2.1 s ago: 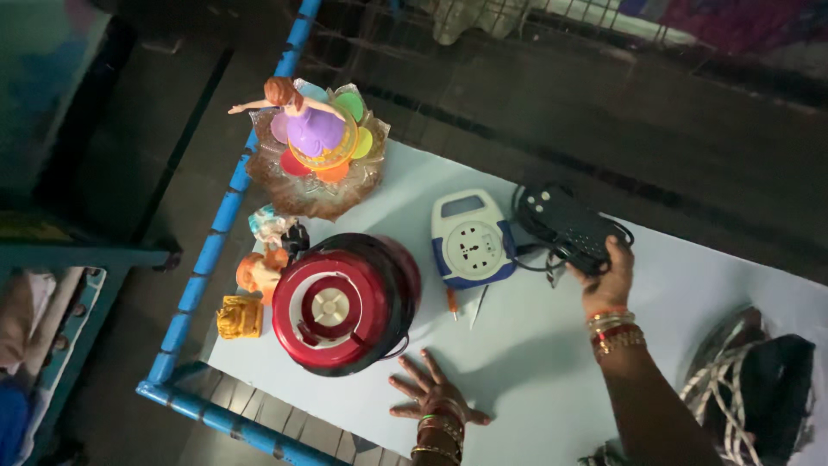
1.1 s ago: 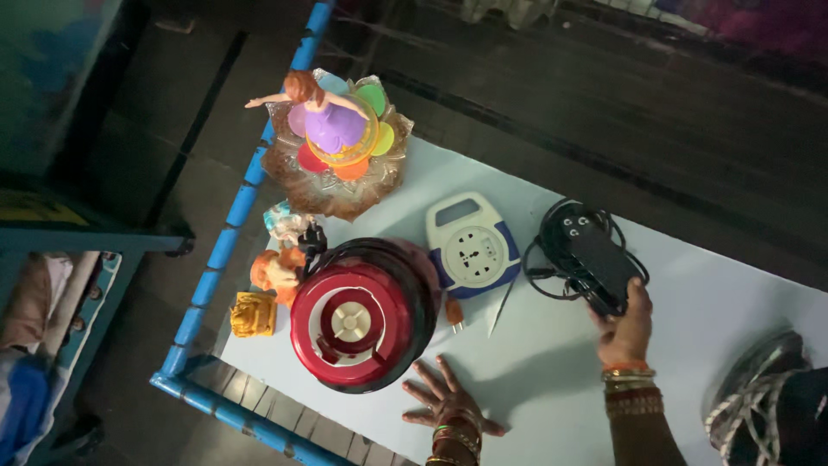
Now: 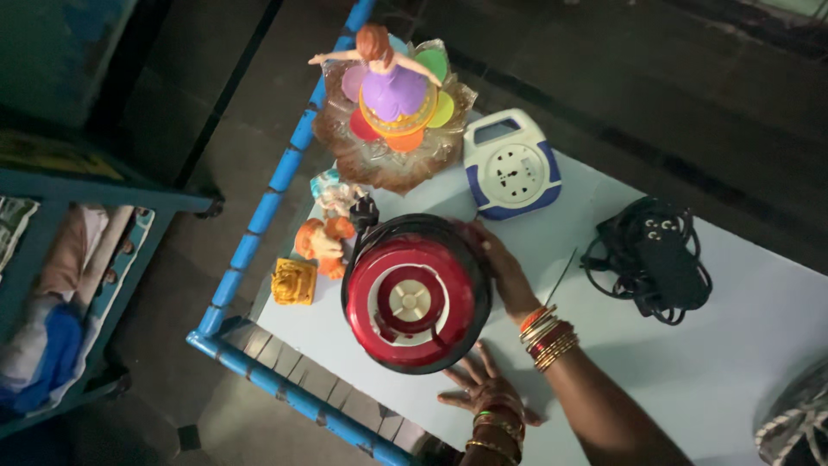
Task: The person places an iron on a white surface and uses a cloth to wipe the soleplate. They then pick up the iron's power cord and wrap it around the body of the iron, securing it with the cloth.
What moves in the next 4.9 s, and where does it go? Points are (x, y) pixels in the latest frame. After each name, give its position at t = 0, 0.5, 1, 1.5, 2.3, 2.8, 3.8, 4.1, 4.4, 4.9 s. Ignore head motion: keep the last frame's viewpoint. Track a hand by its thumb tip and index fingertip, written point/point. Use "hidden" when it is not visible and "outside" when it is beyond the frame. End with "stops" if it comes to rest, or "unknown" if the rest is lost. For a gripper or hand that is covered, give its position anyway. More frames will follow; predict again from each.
black foot pedal with coiled cable: (655, 259) (655, 259) (668, 238) (641, 251) (490, 240) stops
red mixer grinder base: (417, 294) (364, 335) stops
black clothes iron: (797, 421) (797, 421) (797, 421) (797, 421) (797, 421) (797, 421) (797, 421) (797, 421) (823, 414) (668, 413)
white braided power cord: (789, 431) (789, 431) (789, 431) (789, 431) (789, 431) (789, 431) (789, 431) (789, 431) outside outside
left hand: (541, 424)/(472, 341) (533, 389)/(474, 320) (558, 416)/(483, 332) (562, 416)/(488, 331) (570, 424)/(492, 339) (561, 409)/(483, 333) (518, 378)/(491, 335) outside/(801, 402) outside/(824, 397) (679, 454)/(670, 411)
right hand: (488, 241)/(473, 222) (437, 272)/(424, 256) (633, 278)/(714, 236) (641, 299)/(686, 252) (515, 292)/(534, 236) outside outside outside outside outside

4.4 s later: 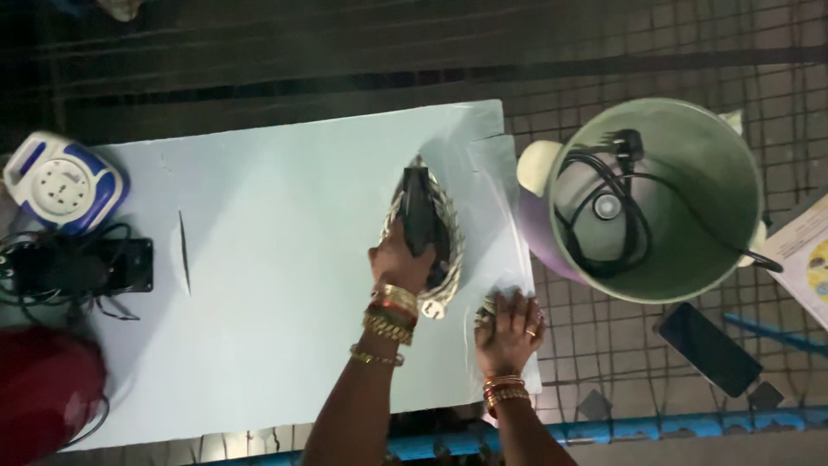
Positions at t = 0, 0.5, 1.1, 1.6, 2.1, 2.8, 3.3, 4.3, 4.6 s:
black clothes iron: (420, 230) (304, 305) (281, 314) stops
white braided power cord: (437, 269) (326, 337) (301, 357) (318, 358) (340, 344) (153, 291) (235, 197) (314, 391) (265, 228)
left hand: (431, 249)/(401, 221) (309, 329)/(285, 304) (339, 378)/(322, 364) (352, 367)/(337, 352) (363, 338)/(355, 348) (198, 294)/(147, 271) (288, 259)/(235, 212) (296, 446)/(289, 446) (174, 272)/(204, 270)

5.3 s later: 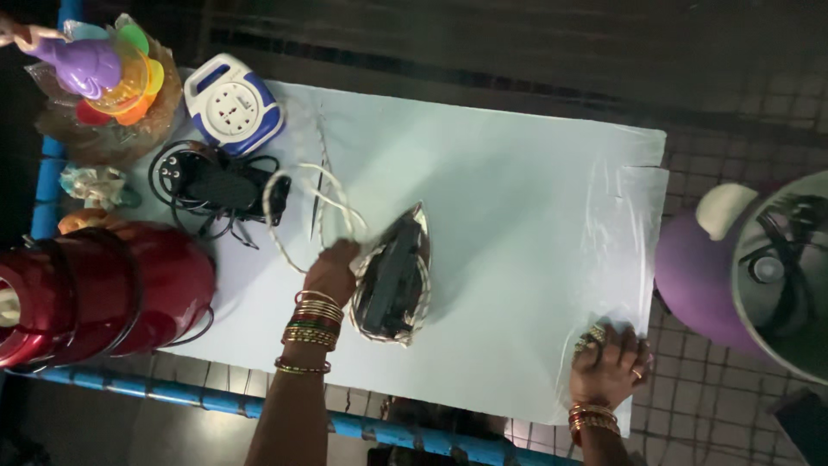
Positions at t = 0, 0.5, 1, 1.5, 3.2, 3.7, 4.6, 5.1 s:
black clothes iron: (393, 278) (393, 278) (393, 278) (393, 278) (393, 278) (393, 278) (405, 273) (452, 282)
white braided power cord: (317, 214) (343, 283) (394, 176) (266, 338) (343, 233) (352, 195) (310, 253) (310, 253)
left hand: (348, 268)/(361, 245) (350, 347)/(343, 351) (383, 166)/(386, 157) (270, 374)/(307, 367) (388, 361)/(383, 340) (373, 200)/(384, 192) (422, 292)/(385, 260) (476, 290)/(445, 260)

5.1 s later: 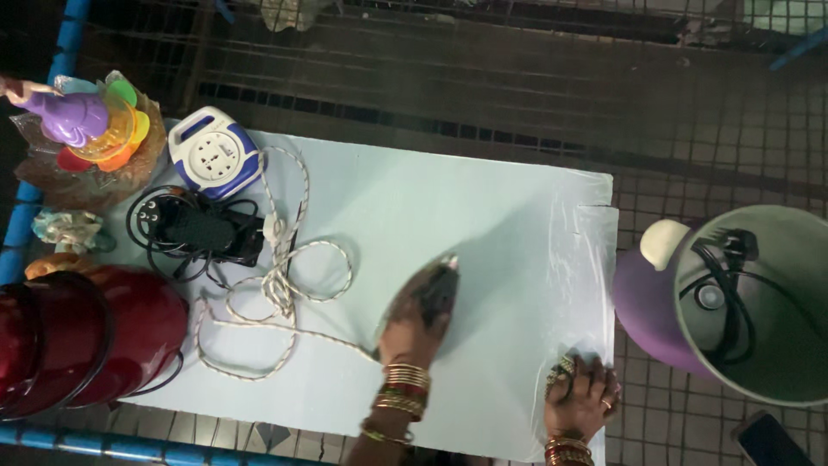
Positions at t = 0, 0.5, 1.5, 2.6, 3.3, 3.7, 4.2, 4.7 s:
small patterned cloth: (563, 369) (567, 370) (456, 283) (478, 266) (474, 272) (460, 287) (431, 333) (464, 317)
black clothes iron: (422, 308) (446, 301) stops
left hand: (444, 315)/(415, 286) (399, 372)/(372, 314) (420, 406)/(375, 317) stops
right hand: (563, 374)/(581, 356) (569, 372)/(587, 356) (459, 281)/(456, 258) (464, 261)/(501, 246) (454, 273)/(483, 250) (446, 274)/(459, 266) (421, 322)/(429, 315) (472, 314)/(486, 287)

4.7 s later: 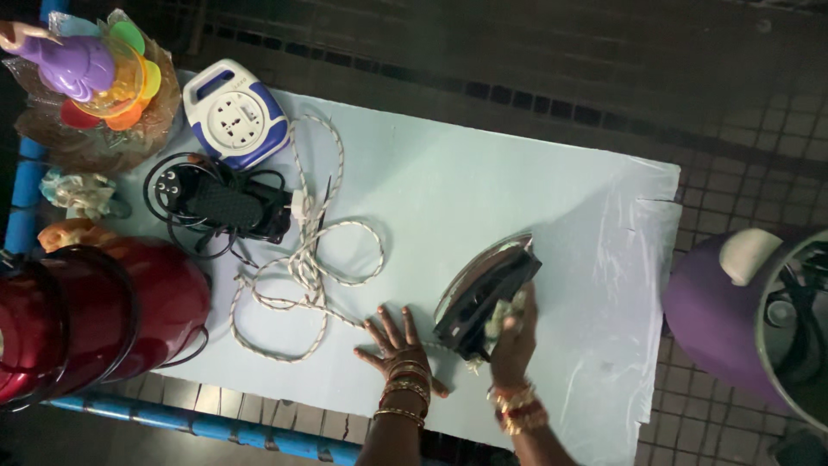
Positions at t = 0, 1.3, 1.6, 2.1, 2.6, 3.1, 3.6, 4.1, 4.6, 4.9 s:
small patterned cloth: (505, 316) (501, 327) (507, 313) (520, 281) (516, 287) (455, 310) (498, 252) (463, 269) (461, 272) (437, 300)
right hand: (514, 313)/(529, 283) (501, 330)/(506, 302) (503, 310)/(512, 281) (516, 285)/(526, 259) (500, 298)/(514, 270) (463, 325)/(470, 307) (465, 271)/(483, 259) (446, 300)/(456, 282) (441, 294)/(463, 285) (425, 313)/(445, 301)

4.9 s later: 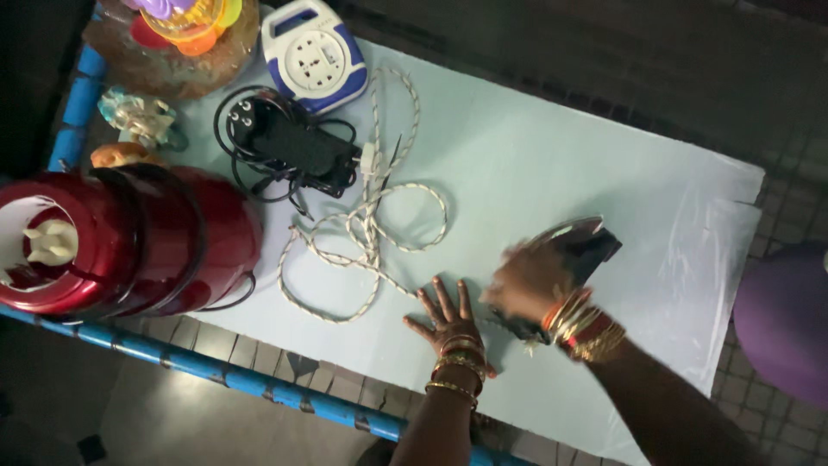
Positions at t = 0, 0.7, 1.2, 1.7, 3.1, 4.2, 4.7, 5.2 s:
small patterned cloth: (502, 285) (568, 229) (534, 296) (559, 269) (555, 238) (514, 267) (530, 273) (545, 240)
right hand: (489, 296)/(509, 287) (547, 232)/(570, 231) (496, 331)/(505, 320) (537, 272)/(550, 263) (543, 238)/(552, 243) (502, 282)/(513, 275) (487, 291)/(497, 288) (535, 253)/(544, 246)

